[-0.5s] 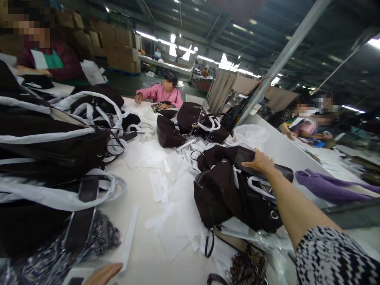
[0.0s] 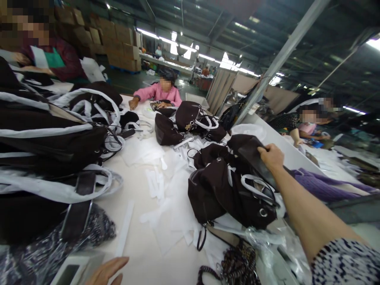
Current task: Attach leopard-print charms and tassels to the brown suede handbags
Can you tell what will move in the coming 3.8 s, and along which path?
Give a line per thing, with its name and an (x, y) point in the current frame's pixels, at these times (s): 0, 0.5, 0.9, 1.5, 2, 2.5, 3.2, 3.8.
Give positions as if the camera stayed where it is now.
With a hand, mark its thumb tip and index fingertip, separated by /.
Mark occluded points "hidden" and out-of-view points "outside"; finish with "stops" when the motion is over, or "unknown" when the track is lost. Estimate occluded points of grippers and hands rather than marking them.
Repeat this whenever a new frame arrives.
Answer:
brown suede handbag with wrapped handles: (252, 155) (356, 85) (196, 270) outside outside outside outside outside
right hand: (259, 148)/(264, 149) outside (246, 255)/(242, 247) outside outside outside outside/(249, 283) outside

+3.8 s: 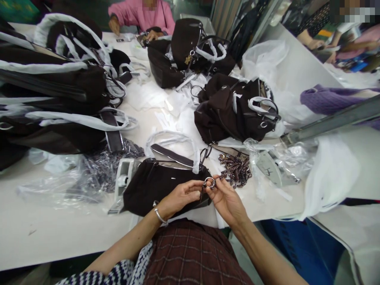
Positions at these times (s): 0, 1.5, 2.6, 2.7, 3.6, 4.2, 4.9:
leopard-print charm with ring and tassel: (208, 186) (197, 190) (202, 200) (202, 200) (205, 185) (207, 178) (201, 182)
left hand: (203, 194)/(207, 184) (192, 191)/(195, 191) (200, 188)/(196, 193) (199, 191)/(196, 195) (202, 164)/(197, 166) (200, 166)/(198, 169) (199, 174)/(198, 175)
right hand: (216, 180)/(216, 177) (201, 185)/(201, 190) (203, 189)/(203, 195) (206, 189)/(206, 197) unknown

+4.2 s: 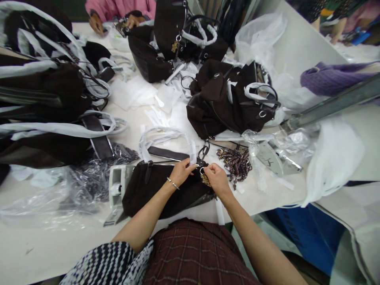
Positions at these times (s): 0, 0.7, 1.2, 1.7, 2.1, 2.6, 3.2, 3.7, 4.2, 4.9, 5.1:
brown suede handbag with wrapped handles: (165, 188) (163, 193) stops
leopard-print charm with ring and tassel: (205, 177) (199, 182) (194, 188) (188, 194) (193, 185) (191, 186) (194, 187) (193, 187) (193, 191) (190, 190) (191, 188)
white paper strip: hidden hidden hidden hidden hidden (240, 186) (240, 188) (228, 180) (242, 176) (223, 166) (223, 166)
left hand: (197, 166)/(195, 168) (197, 174)/(196, 174) (196, 176)/(192, 178) (194, 184)/(191, 184) (194, 188)/(192, 185) (190, 185)/(189, 183) (188, 182)/(190, 179) (188, 183)/(190, 181) (211, 199)/(212, 207) (199, 201)/(195, 209) (197, 201)/(195, 209)
right hand: (204, 167)/(206, 173) (200, 173)/(202, 178) (199, 188)/(203, 185) (188, 219)/(184, 209) (229, 191)/(225, 193) (244, 186)/(242, 189) (242, 186)/(240, 189) (233, 184)/(230, 185) (239, 183)/(238, 181) (204, 200)/(200, 196) (200, 202)/(199, 206)

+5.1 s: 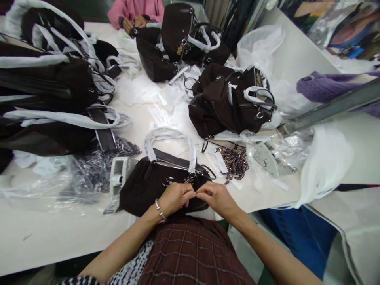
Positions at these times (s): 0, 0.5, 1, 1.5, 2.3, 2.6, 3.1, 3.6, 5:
left hand: (195, 193)/(192, 201) (188, 181)/(188, 175) (192, 185)/(193, 181) (191, 183)/(193, 182) (195, 184)/(194, 181) (192, 185)/(191, 181) (194, 184)/(191, 181) (190, 185)/(189, 183) (188, 180)/(187, 178)
right hand: (198, 195)/(196, 197) (202, 181)/(201, 184) (199, 183)/(196, 185) (201, 183)/(199, 186) (199, 182)/(199, 185) (195, 181)/(196, 184) (195, 178)/(200, 182) (200, 182)/(199, 184) (196, 181)/(195, 183)

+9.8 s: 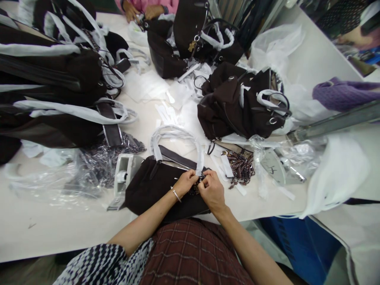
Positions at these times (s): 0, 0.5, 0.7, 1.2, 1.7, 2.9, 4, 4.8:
leopard-print charm with ring and tassel: (197, 187) (197, 187) (197, 188) (196, 187) (195, 187) (194, 189) (210, 184) (200, 185)
left hand: (199, 177)/(198, 179) (201, 177)/(198, 179) (198, 173)/(200, 171) (195, 173)/(196, 177) (196, 177)/(198, 178) (199, 177)/(199, 178) (207, 177)/(207, 180) (205, 177)/(204, 177)
right hand: (205, 182)/(203, 185) (204, 181)/(202, 185) (204, 180)/(203, 185) (203, 179)/(202, 182) (201, 183)/(200, 187) (200, 180)/(200, 185) (218, 190)/(216, 193) (212, 176)/(211, 174)

